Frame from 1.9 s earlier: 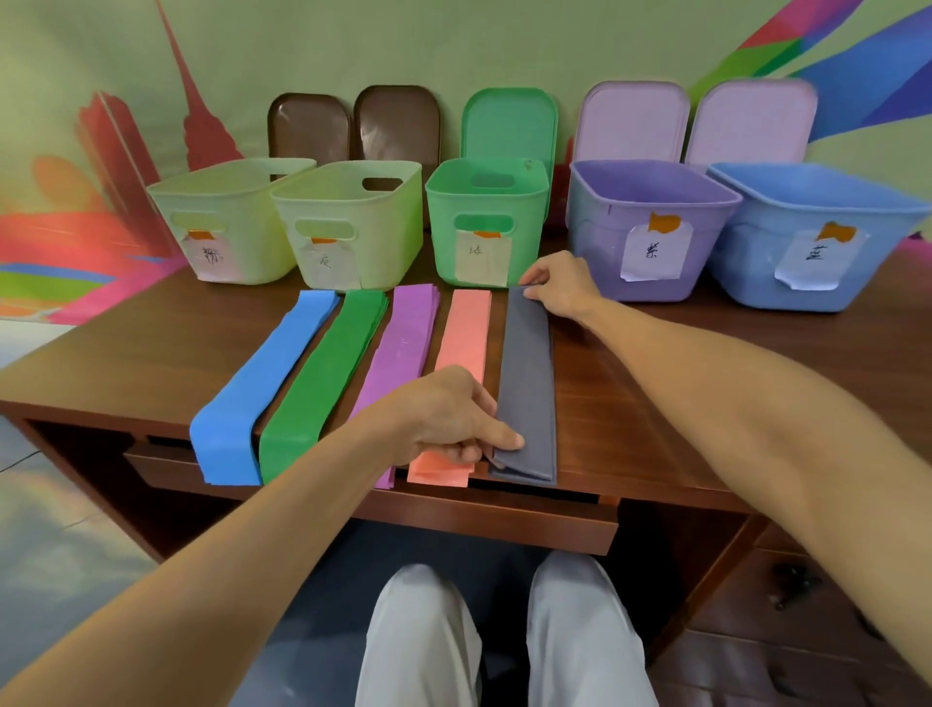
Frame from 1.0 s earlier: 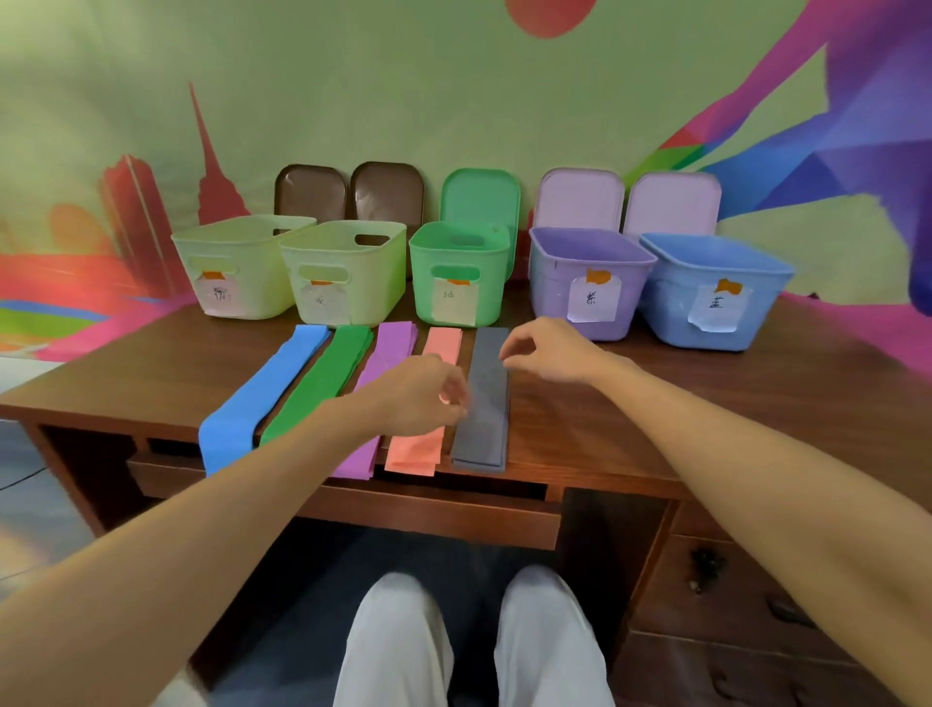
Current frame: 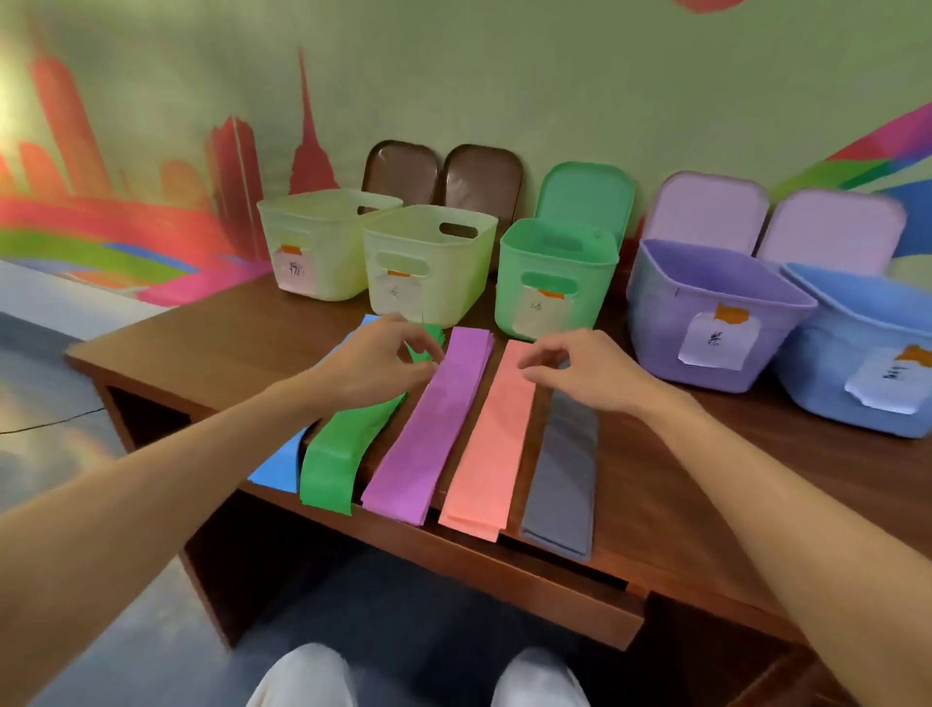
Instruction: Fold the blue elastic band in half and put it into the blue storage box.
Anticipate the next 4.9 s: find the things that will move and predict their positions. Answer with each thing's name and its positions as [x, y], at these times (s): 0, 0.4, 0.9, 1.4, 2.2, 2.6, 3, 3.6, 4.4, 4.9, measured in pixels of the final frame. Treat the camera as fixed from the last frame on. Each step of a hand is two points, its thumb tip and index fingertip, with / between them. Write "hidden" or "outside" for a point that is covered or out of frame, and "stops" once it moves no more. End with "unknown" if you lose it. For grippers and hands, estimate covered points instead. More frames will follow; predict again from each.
blue elastic band: [284, 459] [284, 459] [284, 459] [284, 459] [284, 459] [329, 340] [310, 324] [277, 253] outside outside
blue elastic band: hidden hidden hidden hidden hidden [370, 322] [346, 333] [321, 243] [506, 14] outside
left hand: [436, 362]/[444, 358] [445, 329]/[453, 327] [330, 264]/[345, 272] [334, 281]/[343, 287] [368, 308]/[372, 310] [333, 289]/[335, 274] [303, 280]/[313, 278] [312, 241]/[317, 237] [531, 22]/[533, 15] outside
right hand: [523, 373]/[516, 370] [496, 335]/[491, 334] [420, 255]/[422, 267] [408, 272]/[410, 278] [409, 317]/[409, 320] [391, 300]/[390, 303] [372, 331]/[376, 322] [376, 251]/[380, 257] [581, 65]/[581, 52] outside

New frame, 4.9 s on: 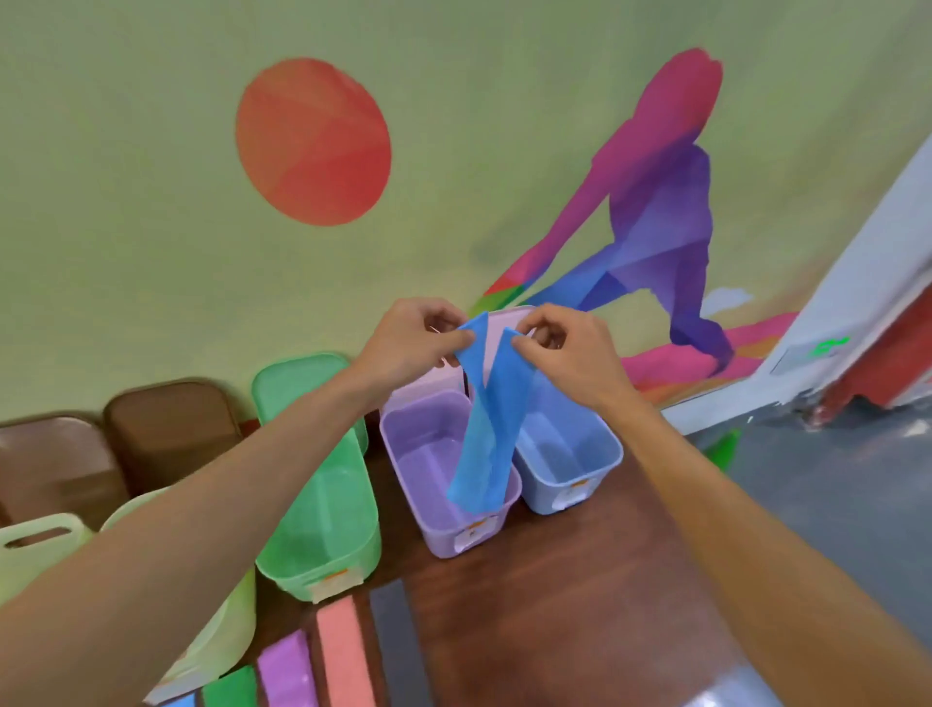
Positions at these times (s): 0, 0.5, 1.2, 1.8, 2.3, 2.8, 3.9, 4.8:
blue elastic band: [475, 401] [549, 359] [540, 442] [555, 462] stops
blue elastic band: [501, 415] [572, 370] [572, 456] [578, 465] stops
blue elastic band: [181, 701] [181, 701] [181, 701] [181, 701] [181, 701] outside outside [477, 454]
left hand: [466, 338]/[469, 336] [543, 328]/[544, 324] [521, 421]/[527, 415] [302, 539]/[310, 533] outside outside/[158, 703] outside [417, 411]/[415, 395]
right hand: [517, 341]/[520, 340] [578, 326]/[582, 330] [583, 416]/[579, 414] [382, 539]/[383, 538] [225, 703]/[231, 699] outside outside [502, 450]/[502, 441]

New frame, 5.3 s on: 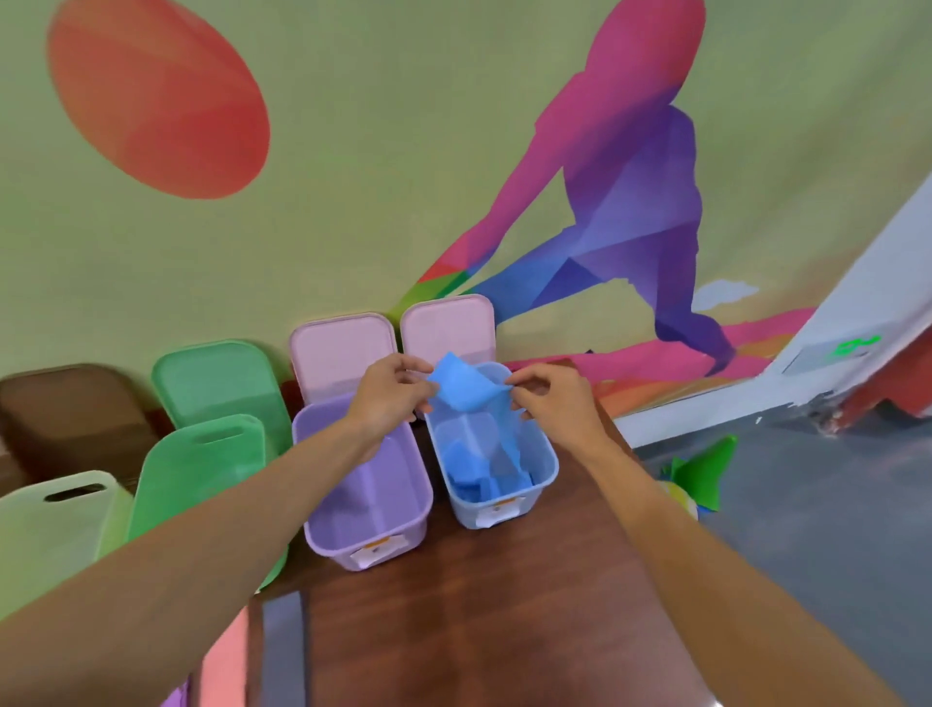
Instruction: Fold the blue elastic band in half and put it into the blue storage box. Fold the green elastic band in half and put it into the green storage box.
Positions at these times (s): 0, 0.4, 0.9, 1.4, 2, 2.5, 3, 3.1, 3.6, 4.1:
blue elastic band: [488, 401] [499, 447] [469, 479] stops
left hand: [431, 389]/[429, 375] [471, 427]/[466, 417] [402, 476]/[418, 469] [116, 636]/[123, 633] outside outside/[75, 700] outside/[59, 703] outside/[54, 705] outside outside
right hand: [518, 393]/[509, 386] [537, 443]/[531, 438] [463, 459]/[458, 459] [213, 580]/[216, 579] [84, 697]/[82, 699] [141, 684]/[133, 683] outside outside [110, 697]/[105, 692] [98, 689]/[114, 666]

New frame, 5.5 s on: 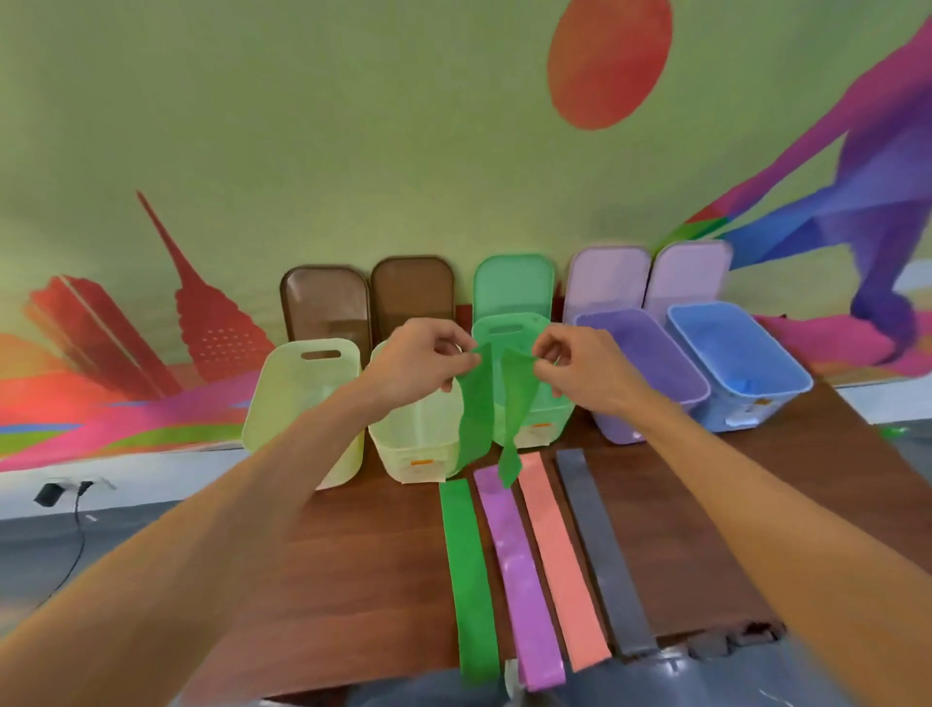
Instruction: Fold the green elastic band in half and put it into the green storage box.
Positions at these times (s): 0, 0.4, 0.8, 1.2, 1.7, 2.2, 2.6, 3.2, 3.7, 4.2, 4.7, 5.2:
green elastic band: [475, 411] [537, 278] [530, 332] [511, 397] [509, 399] [509, 399] [509, 399] [509, 399] [509, 399] [509, 399] [509, 399] hidden
green elastic band: [514, 411] [562, 281] [547, 333] [540, 391] [536, 398] [536, 398] [536, 398] [536, 398] [536, 398] [536, 398] [536, 398] hidden
green elastic band: [470, 577] [470, 577] [470, 577] [470, 577] [470, 577] [470, 577] [470, 577] [468, 565] [467, 558] [460, 569] [457, 575] [484, 418]
green elastic band: hidden hidden hidden hidden hidden hidden hidden hidden [457, 492] [462, 536] [483, 523] [545, 414]
left hand: [477, 359]/[473, 360] [534, 214]/[530, 218] [532, 294]/[525, 296] [509, 364]/[507, 363] [465, 410]/[471, 409] [427, 504]/[434, 498] [443, 511]/[433, 497] [444, 482]/[444, 483] [439, 490]/[439, 488] [408, 523]/[405, 510] [430, 507]/[423, 503] [492, 379]/[484, 377]
right hand: [538, 366]/[534, 363] [583, 214]/[577, 210] [570, 292]/[564, 287] [555, 355]/[547, 356] [533, 409]/[527, 413] [511, 476]/[505, 479] [499, 473]/[493, 474] [501, 478]/[495, 480] [477, 472]/[466, 468] [454, 488]/[458, 480] [481, 473]/[483, 476] [550, 356]/[547, 350]

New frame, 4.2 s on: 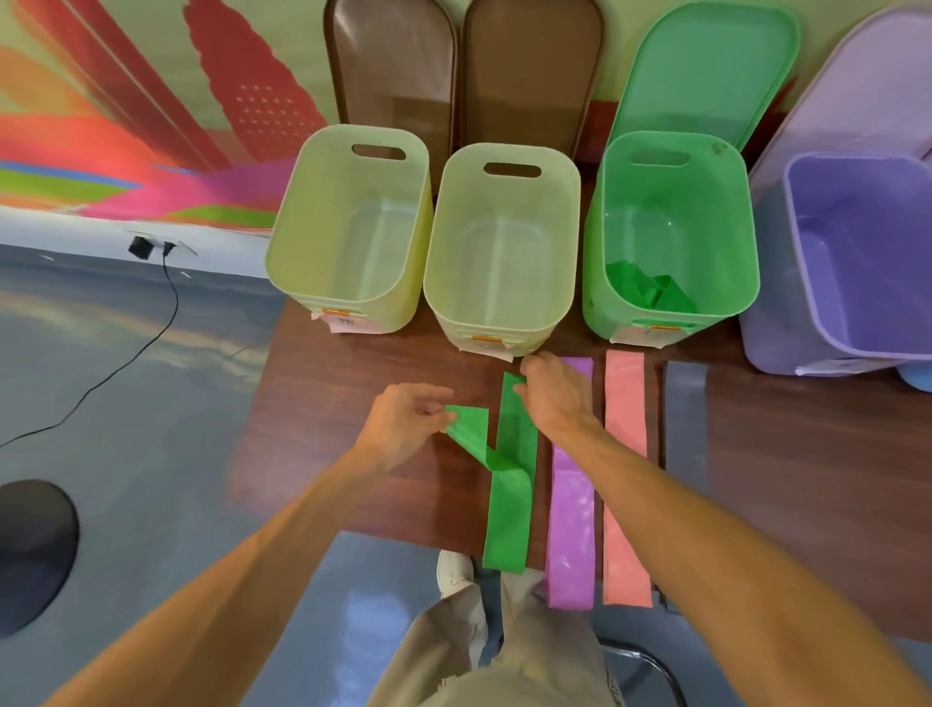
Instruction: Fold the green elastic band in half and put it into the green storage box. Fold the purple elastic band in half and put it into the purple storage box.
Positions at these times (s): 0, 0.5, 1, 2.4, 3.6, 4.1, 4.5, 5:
green elastic band: [504, 474] [494, 528] [598, 363] [640, 272] [611, 277] stops
green elastic band: [515, 423] [546, 437] [696, 351] [658, 286] [670, 285] stops
left hand: [453, 415]/[453, 395] [479, 437]/[470, 433] [645, 312]/[633, 309] [648, 268]/[656, 257] [565, 387]/[557, 355] [568, 383]/[570, 373] [567, 397]/[570, 391] [542, 392]/[544, 378]
right hand: [520, 379]/[527, 369] [562, 407]/[564, 407] [813, 301]/[802, 279] [715, 282]/[701, 278] [639, 405]/[624, 401] [630, 395]/[613, 390] [600, 372]/[591, 362] [588, 367]/[580, 352]

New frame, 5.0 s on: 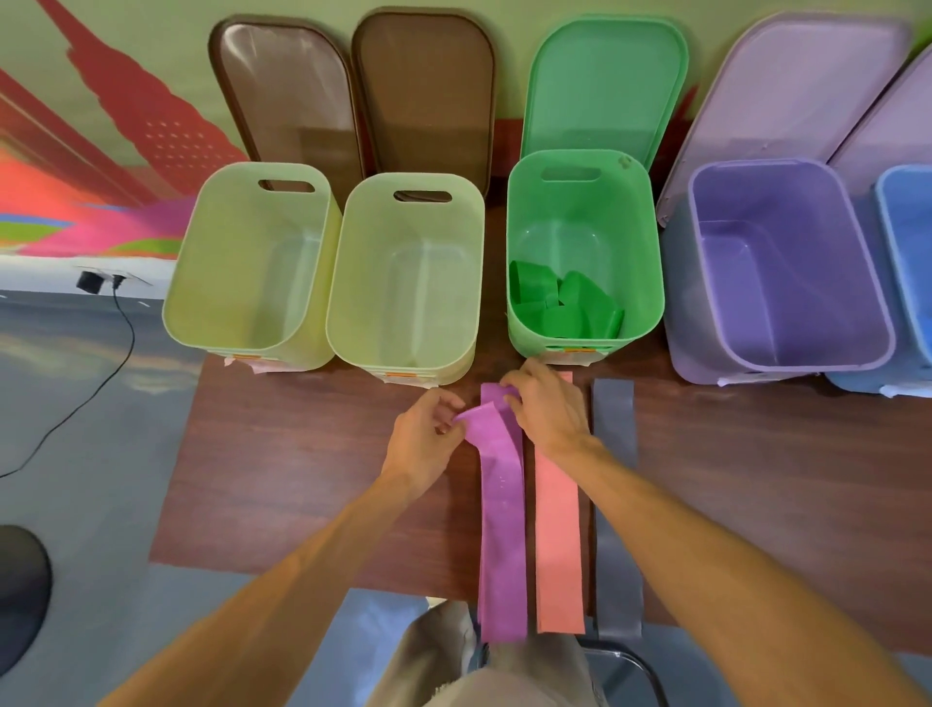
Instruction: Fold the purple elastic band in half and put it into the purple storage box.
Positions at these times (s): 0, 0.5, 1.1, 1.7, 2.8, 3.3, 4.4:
purple elastic band: [502, 518] [484, 516] [461, 497] [563, 497] [855, 264] [748, 331] [741, 334]
purple elastic band: [497, 394] [512, 452] [516, 484] [644, 486] [884, 273] [775, 304] [773, 324]
left hand: [462, 424]/[463, 409] [446, 413]/[450, 422] [433, 402]/[426, 404] [584, 420]/[575, 426] outside/[917, 186] [767, 276]/[749, 268] [456, 456]/[466, 448]
right hand: [511, 392]/[505, 376] [524, 404]/[527, 399] [524, 444]/[516, 421] [732, 503]/[738, 509] outside [840, 298]/[832, 293] [580, 445]/[578, 437]

